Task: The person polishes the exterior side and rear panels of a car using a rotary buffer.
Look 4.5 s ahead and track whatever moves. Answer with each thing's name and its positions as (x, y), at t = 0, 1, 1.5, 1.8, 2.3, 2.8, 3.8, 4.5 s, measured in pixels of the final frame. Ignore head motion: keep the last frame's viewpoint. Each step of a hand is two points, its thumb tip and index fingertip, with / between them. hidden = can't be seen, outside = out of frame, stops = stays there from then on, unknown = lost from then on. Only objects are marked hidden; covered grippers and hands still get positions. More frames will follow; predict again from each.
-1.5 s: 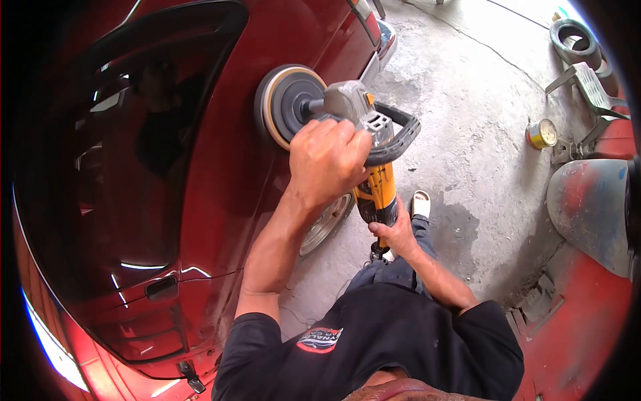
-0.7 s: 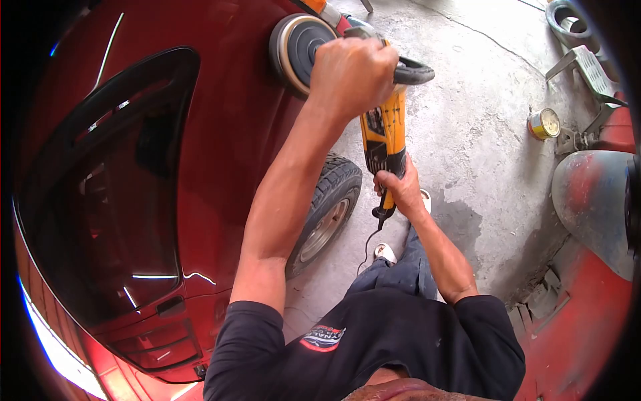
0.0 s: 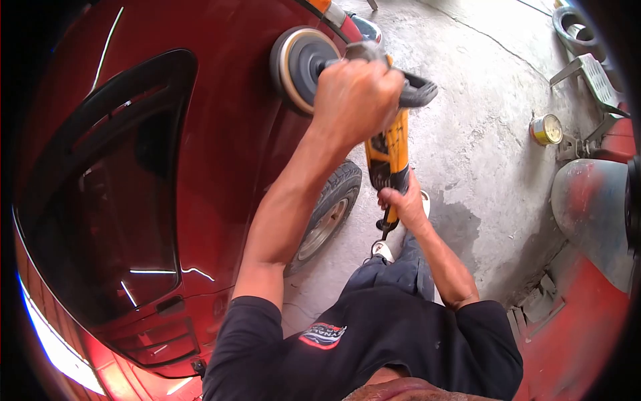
yellow and grey rotary buffer: (386, 105) (353, 71) (93, 88) hidden outside (114, 32) hidden hidden
left hand: (386, 90)/(382, 89) (332, 84)/(300, 70) unknown
right hand: (380, 189)/(389, 168) (379, 202)/(393, 156) (344, 231)/(366, 143) (338, 196)/(375, 98) (433, 108)/(461, 27) (425, 105)/outside unknown

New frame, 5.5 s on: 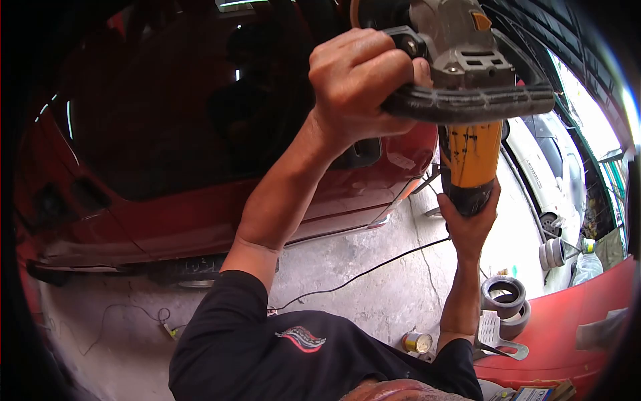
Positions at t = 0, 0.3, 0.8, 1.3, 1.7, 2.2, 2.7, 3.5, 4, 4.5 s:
yellow and grey rotary buffer: (469, 100) (463, 68) (465, 81) (460, 159) (466, 141) (462, 63) (453, 146) (438, 210) (457, 148) (461, 141)
left hand: (420, 64)/(393, 80) outside/(351, 11) outside/(360, 6) (441, 142)/(425, 153) (449, 119)/(427, 132) outside/(377, 3) unknown
right hand: (438, 196)/(482, 163) (435, 157)/(480, 124) (434, 146)/(481, 112) (432, 229)/(466, 202) (437, 220)/(472, 190) (435, 148)/(476, 117) unknown

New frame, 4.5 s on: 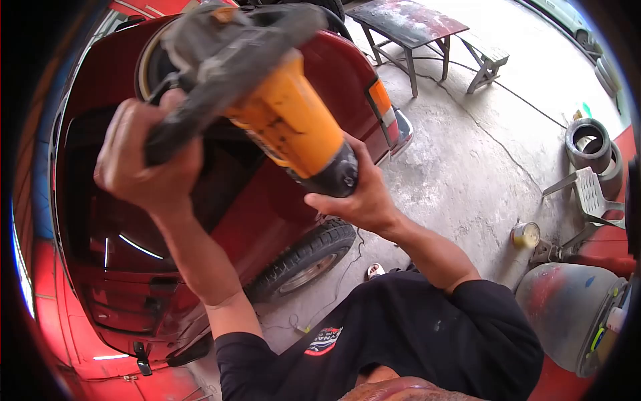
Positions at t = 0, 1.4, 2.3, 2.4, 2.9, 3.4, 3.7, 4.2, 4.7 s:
yellow and grey rotary buffer: (255, 90) (197, 90) (384, 118) (406, 130) (349, 101) (117, 108) (197, 81) (399, 124) (373, 136)
left hand: (179, 93)/(167, 121) (132, 127)/(109, 126) (360, 123)/(357, 115) (392, 143)/(385, 137) (310, 128)/(286, 129) (52, 131)/(39, 137) (109, 100)/(87, 98) (392, 117)/(385, 119) (347, 172)/(331, 178)
right hand: (310, 200)/(337, 132) (287, 197)/(310, 122) (384, 207)/(403, 170) (399, 215)/(414, 184) (379, 207)/(397, 165) (187, 179)/(207, 95) (268, 189)/(296, 114) (406, 197)/(417, 173) (395, 228)/(409, 193)

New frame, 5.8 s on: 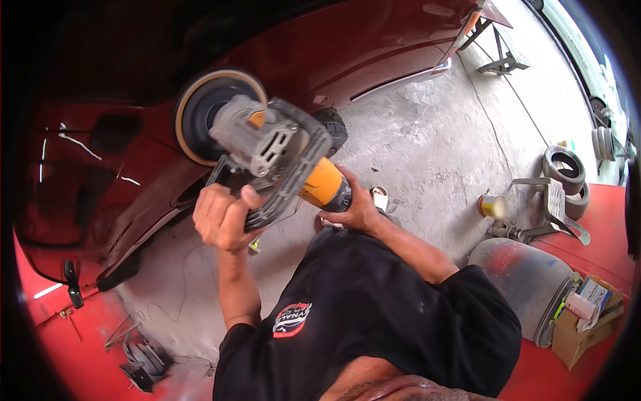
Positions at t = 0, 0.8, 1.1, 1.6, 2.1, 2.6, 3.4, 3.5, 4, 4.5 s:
yellow and grey rotary buffer: (280, 155) (465, 104) (455, 111) (421, 116) (469, 87) (447, 91) (507, 15) (508, 12) (496, 63) outside
left hand: (248, 181)/(244, 206) (483, 95)/(483, 93) (469, 102)/(473, 99) (427, 118)/(433, 113) (482, 77)/(481, 79) (470, 87)/(468, 94) outside/(525, 0) outside (513, 52)/(509, 53) unknown
right hand: (323, 215)/(341, 162) (423, 143)/(429, 135) (411, 149)/(418, 141) (383, 175)/(401, 155) (428, 136)/(440, 122) (418, 155)/(429, 136) (471, 77)/(486, 56) (474, 76)/(483, 54) (455, 121)/(469, 107) (459, 45)/(476, 21)

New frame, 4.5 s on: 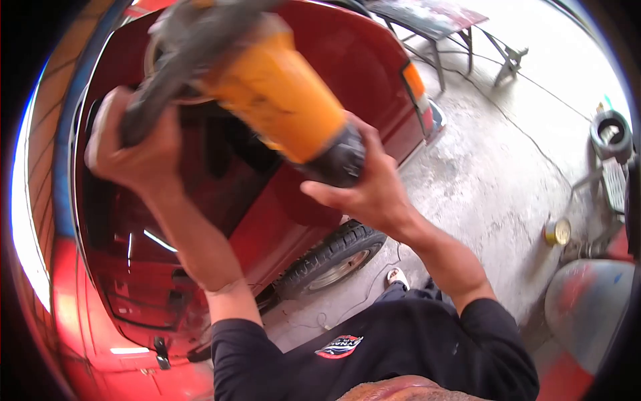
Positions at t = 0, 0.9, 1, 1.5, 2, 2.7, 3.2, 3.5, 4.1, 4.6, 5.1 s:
yellow and grey rotary buffer: (245, 70) (397, 114) (375, 108) (130, 116) (312, 102) (314, 138) (235, 140) (190, 145) (413, 178) (393, 223) (433, 192)
left hand: (155, 83)/(140, 95) (355, 91)/(344, 105) (322, 87)/(309, 103) (75, 145)/(61, 151) (247, 99)/(229, 87) (271, 117)/(241, 98) unknown
right hand: (312, 189)/(347, 117) (393, 212)/(418, 178) (378, 212)/(407, 170) (210, 204)/(231, 122) (341, 203)/(368, 156) (357, 224)/(381, 196) unknown

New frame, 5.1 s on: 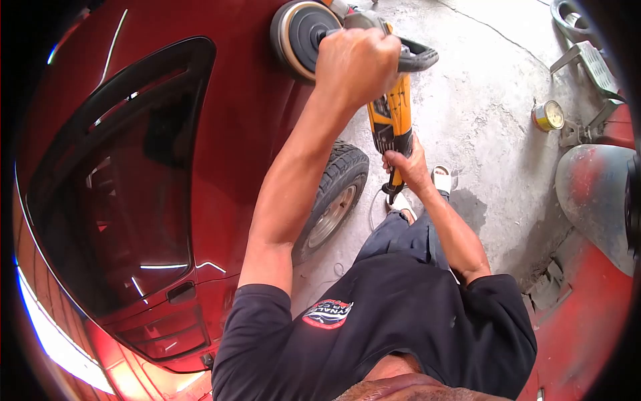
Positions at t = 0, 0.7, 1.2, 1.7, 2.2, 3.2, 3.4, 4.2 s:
yellow and grey rotary buffer: (389, 85) (370, 155) (403, 97) (365, 161) (326, 246) (327, 231) (314, 263) (297, 270)
left hand: (383, 62)/(379, 58) (367, 163)/(364, 162) (408, 73)/(406, 71) (364, 163)/(358, 169) (321, 268)/(316, 270) (321, 256)/(315, 261) (303, 289)/(298, 294) (277, 303)/(276, 309)
right hand: (383, 154)/(390, 135) (374, 219)/(382, 192) (399, 149)/(401, 141) (372, 217)/(377, 196) (342, 290)/(349, 263) (342, 278)/(350, 258) (329, 300)/(337, 280) (323, 301)/(329, 275)

